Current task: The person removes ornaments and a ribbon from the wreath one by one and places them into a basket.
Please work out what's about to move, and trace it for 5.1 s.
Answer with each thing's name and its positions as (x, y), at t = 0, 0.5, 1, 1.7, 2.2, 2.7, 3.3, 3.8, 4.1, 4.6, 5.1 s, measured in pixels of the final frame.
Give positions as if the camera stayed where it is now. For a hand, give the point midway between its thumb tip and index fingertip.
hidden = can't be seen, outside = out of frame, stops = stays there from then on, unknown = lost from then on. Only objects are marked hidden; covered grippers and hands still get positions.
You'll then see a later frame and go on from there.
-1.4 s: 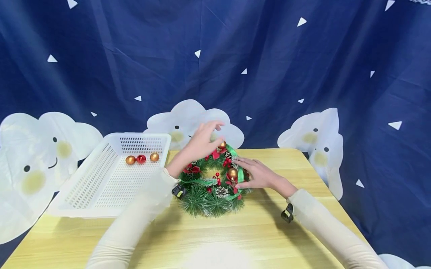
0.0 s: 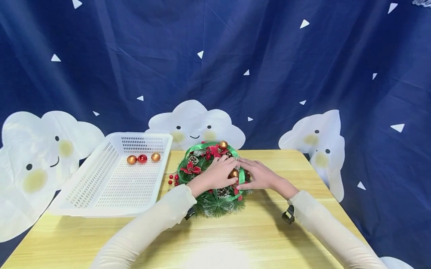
gold ball ornament: (234, 175) (234, 175) (234, 176) (233, 174) (232, 171) (231, 166) (226, 156) (213, 143) (203, 136) (184, 130) (159, 126)
left hand: (238, 174) (236, 176) (236, 177) (236, 176) (236, 174) (235, 169) (229, 159) (217, 145) (207, 139) (187, 131) (160, 126)

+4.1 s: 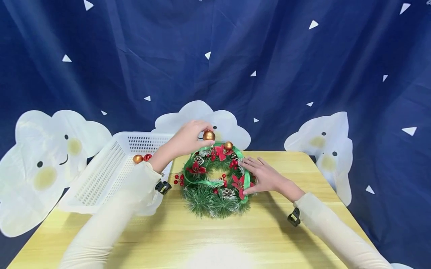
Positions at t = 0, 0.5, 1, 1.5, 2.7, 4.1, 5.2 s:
gold ball ornament: (209, 137) (191, 130) (166, 126) (142, 135) (130, 152) (133, 157) (132, 160)
left hand: (213, 139) (194, 132) (167, 126) (142, 134) (129, 153) (132, 157) (132, 159)

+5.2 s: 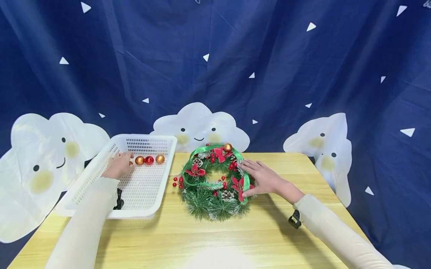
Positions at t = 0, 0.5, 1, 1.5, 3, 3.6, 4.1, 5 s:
left hand: (130, 162) (131, 160) (134, 157) (138, 143) (218, 126) (226, 139) (228, 146) (230, 149)

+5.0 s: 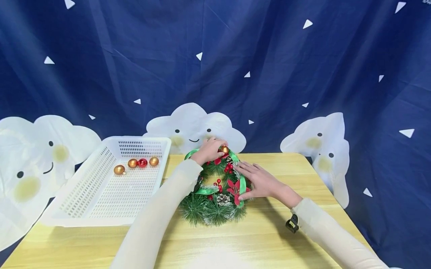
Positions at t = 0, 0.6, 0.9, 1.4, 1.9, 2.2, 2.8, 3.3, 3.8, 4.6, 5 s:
gold ball ornament: (224, 150) (225, 151) (224, 150) (220, 149) (214, 148) (208, 146) (194, 139) (173, 137) (155, 140) (144, 150) (146, 155)
left hand: (226, 151) (226, 151) (226, 149) (222, 150) (215, 149) (209, 147) (193, 140) (174, 138) (154, 141) (143, 150) (145, 156)

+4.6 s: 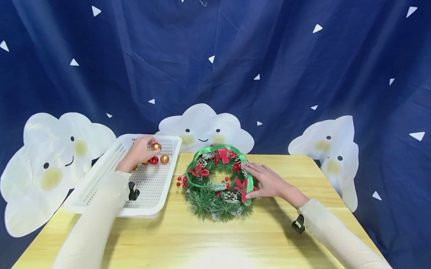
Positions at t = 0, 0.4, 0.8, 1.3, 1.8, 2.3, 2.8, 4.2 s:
gold ball ornament: (156, 147) (158, 152) (159, 155) (158, 157) (157, 158) (158, 159) stops
left hand: (155, 148) (157, 153) (158, 156) (158, 159) stops

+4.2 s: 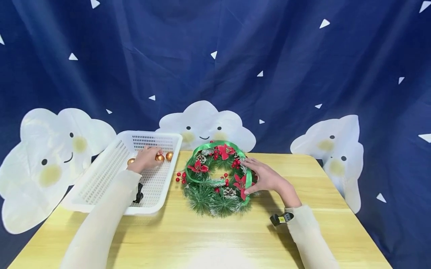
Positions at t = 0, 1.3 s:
left hand: (160, 159) (189, 126)

